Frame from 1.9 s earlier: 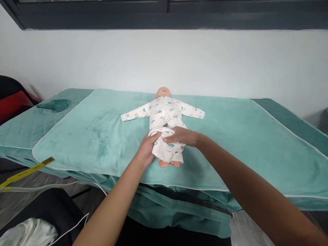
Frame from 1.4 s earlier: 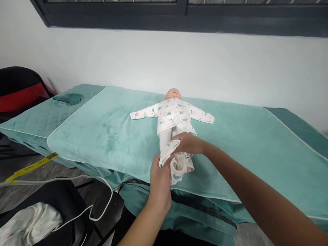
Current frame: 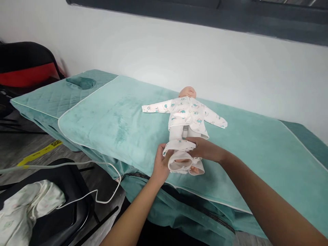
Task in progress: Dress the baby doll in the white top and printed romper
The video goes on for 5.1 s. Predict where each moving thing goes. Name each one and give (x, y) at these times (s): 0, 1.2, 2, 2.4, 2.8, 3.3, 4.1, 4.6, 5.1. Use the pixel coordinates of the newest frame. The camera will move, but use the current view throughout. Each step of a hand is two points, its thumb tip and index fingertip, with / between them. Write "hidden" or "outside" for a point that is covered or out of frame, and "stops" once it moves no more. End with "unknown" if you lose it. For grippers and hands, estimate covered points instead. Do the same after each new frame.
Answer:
printed romper: (183, 156) (181, 152) (181, 150) (180, 149) (181, 150) (180, 147) stops
left hand: (173, 149)/(170, 149) (170, 153)/(171, 139) (169, 148)/(169, 143) (168, 142)/(170, 142) (170, 154)/(172, 148) (168, 136)/(166, 136) (183, 127)/(182, 120) (153, 114)/(153, 114) (168, 134)/(171, 133)
right hand: (184, 157)/(181, 151) (183, 145)/(185, 147) (184, 145)/(187, 144) (189, 142)/(190, 138) (189, 143)/(188, 138) (188, 140)/(187, 140) (189, 130)/(193, 126) (229, 131)/(230, 136) (196, 138)/(199, 141)

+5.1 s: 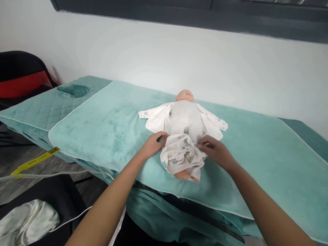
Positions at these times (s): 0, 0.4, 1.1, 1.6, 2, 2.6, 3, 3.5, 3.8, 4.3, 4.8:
printed romper: (182, 155) (182, 156) (186, 144) (184, 146) (185, 144) (183, 142) (184, 141) (183, 142) (184, 143) (186, 142) (186, 140)
left hand: (168, 142)/(170, 140) (169, 141)/(168, 141) (173, 125)/(169, 127) (169, 126)/(169, 126) (172, 123)/(171, 122) (171, 112)/(168, 115) (174, 113)/(172, 114) (171, 110)/(170, 113) (173, 111)/(172, 114) (170, 128)/(173, 122) (172, 126)/(174, 121)
right hand: (197, 145)/(200, 148) (202, 149)/(205, 150) (204, 124)/(202, 120) (202, 126)/(202, 123) (200, 122)/(199, 123) (196, 114)/(196, 119) (200, 116)/(201, 118) (197, 113)/(198, 117) (198, 113)/(199, 117) (201, 125)/(200, 126) (202, 125)/(199, 126)

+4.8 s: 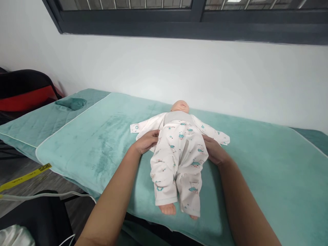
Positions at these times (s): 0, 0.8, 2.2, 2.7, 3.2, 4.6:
printed romper: (179, 159) (178, 156) (177, 161) (178, 155) (178, 154) (179, 150)
left hand: (163, 142)/(167, 136) (165, 134)/(161, 135) (166, 125)/(159, 130) (167, 118)/(165, 117) (166, 114)/(165, 115) (162, 127)/(166, 125)
right hand: (196, 141)/(194, 142) (191, 134)/(195, 134) (188, 125)/(192, 128) (186, 116)/(189, 118) (187, 116)/(188, 119) (193, 122)/(189, 118)

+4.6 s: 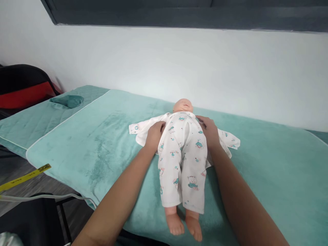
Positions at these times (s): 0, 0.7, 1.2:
left hand: (165, 129)/(168, 126) (167, 139)/(172, 137) unknown
right hand: (199, 124)/(194, 118) (195, 118)/(197, 122) (202, 139)/(201, 139)

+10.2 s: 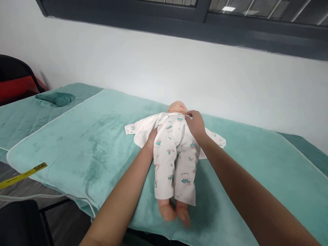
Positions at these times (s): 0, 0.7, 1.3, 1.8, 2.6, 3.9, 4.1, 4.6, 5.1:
printed romper: (176, 151) (176, 156) (177, 163) (176, 164) (179, 162) (184, 171) (182, 172) (175, 164) (174, 166)
left hand: (164, 126)/(166, 129) (155, 214)/(161, 189) (159, 215)/(159, 209) (152, 219)/(152, 223) (182, 221)/(186, 205) (171, 207)/(171, 209) (165, 157)/(166, 153) (163, 127)/(164, 124) (154, 150)/(159, 147)
right hand: (186, 117)/(185, 116) (173, 195)/(170, 197) (173, 216)/(171, 223) (169, 232)/(162, 234) (192, 215)/(189, 215) (206, 232)/(210, 244) (204, 180)/(202, 185) (181, 125)/(180, 117) (193, 141)/(190, 135)

